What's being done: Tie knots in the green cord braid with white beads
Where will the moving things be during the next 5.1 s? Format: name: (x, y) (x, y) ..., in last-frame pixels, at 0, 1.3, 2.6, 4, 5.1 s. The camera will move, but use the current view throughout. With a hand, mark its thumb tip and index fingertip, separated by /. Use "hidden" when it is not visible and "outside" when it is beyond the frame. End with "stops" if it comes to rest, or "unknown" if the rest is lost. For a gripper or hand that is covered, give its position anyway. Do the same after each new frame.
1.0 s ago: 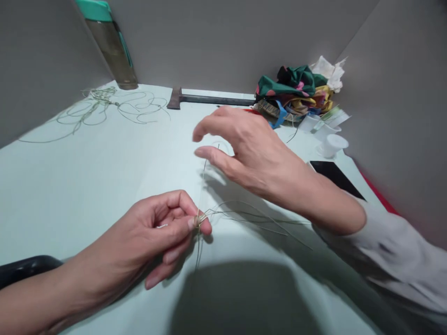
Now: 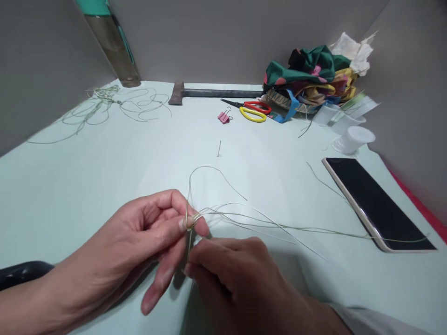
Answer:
green and white braided cord: (190, 221) (199, 236) (198, 222) (197, 221) (206, 231)
left hand: (198, 205)/(204, 236) (212, 224)/(192, 246) (211, 213)/(197, 236) (207, 212)/(196, 237) (215, 237)/(202, 254)
right hand: (192, 277)/(190, 297) (170, 198)/(197, 178) (192, 260)/(187, 258) unknown

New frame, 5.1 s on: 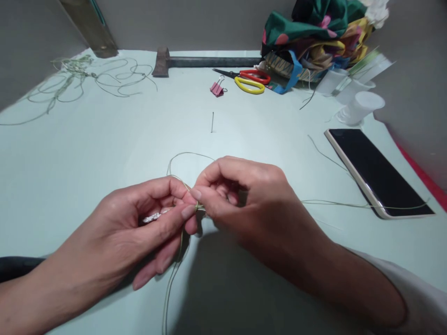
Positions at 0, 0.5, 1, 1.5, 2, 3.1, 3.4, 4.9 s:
green and white braided cord: (198, 207) (163, 214) (164, 215) (164, 214) (163, 215) (155, 223) (198, 221) (212, 206)
left hand: (208, 212)/(195, 230) (206, 214)/(196, 232) (205, 218)/(195, 233) (204, 220)/(194, 236) (210, 206)/(197, 228) (211, 200)/(194, 231) (212, 199)/(202, 225) unknown
right hand: (189, 193)/(206, 212) (191, 194)/(199, 216) (186, 195)/(200, 214) (185, 188)/(197, 212) (200, 194)/(198, 211) (168, 197)/(189, 199) (178, 185)/(195, 192) (195, 169)/(203, 187)

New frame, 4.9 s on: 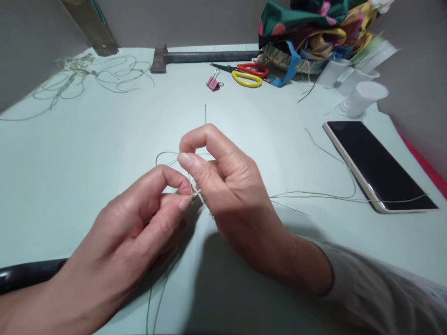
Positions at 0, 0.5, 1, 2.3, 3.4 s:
green and white braided cord: (195, 195) (192, 196) (193, 203) (155, 207) (154, 214)
right hand: (179, 158)/(186, 175) (189, 164)/(204, 179) (171, 179)/(188, 197) (181, 178)/(197, 205) (174, 172)/(191, 197)

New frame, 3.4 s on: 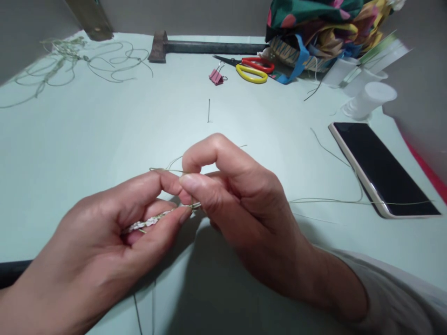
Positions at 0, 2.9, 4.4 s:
green and white braided cord: (154, 220) (151, 219) (165, 204)
left hand: (196, 212)/(186, 217) (194, 199)/(182, 220) (190, 207)/(188, 223)
right hand: (178, 174)/(196, 202) (192, 171)/(203, 196) (206, 153)/(191, 169)

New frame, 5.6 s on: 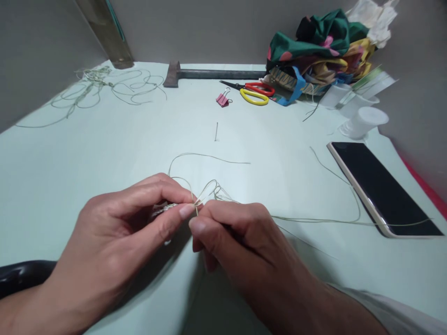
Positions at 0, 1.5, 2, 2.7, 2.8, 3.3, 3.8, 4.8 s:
green and white braided cord: (170, 207) (197, 210) (187, 211) (183, 190) (184, 189) (178, 192) (171, 188) (166, 192)
left hand: (193, 205)/(196, 218) (193, 206)/(199, 209) (187, 205)/(190, 189) (179, 185)/(175, 180) (176, 182)/(167, 181) (198, 188)/(197, 211) (191, 188)/(190, 207) (188, 195)/(181, 222)
right hand: (192, 219)/(223, 264) (199, 209)/(215, 225) (196, 220)/(209, 233) (218, 205)/(209, 228) (224, 197)/(212, 224) (225, 222)/(197, 244) (220, 216)/(211, 241) (204, 213)/(205, 240)

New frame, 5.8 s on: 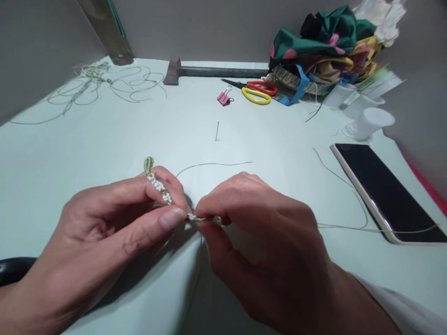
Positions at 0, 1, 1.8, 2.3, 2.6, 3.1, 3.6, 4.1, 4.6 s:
green and white braided cord: (167, 196) (164, 193) (153, 194) (146, 191) (154, 173) hidden (212, 110) (224, 107) (226, 122)
right hand: (204, 203)/(187, 228) (211, 213)/(197, 226) (229, 204)/(197, 221) (212, 233)/(197, 263) (181, 277)/(184, 296) unknown

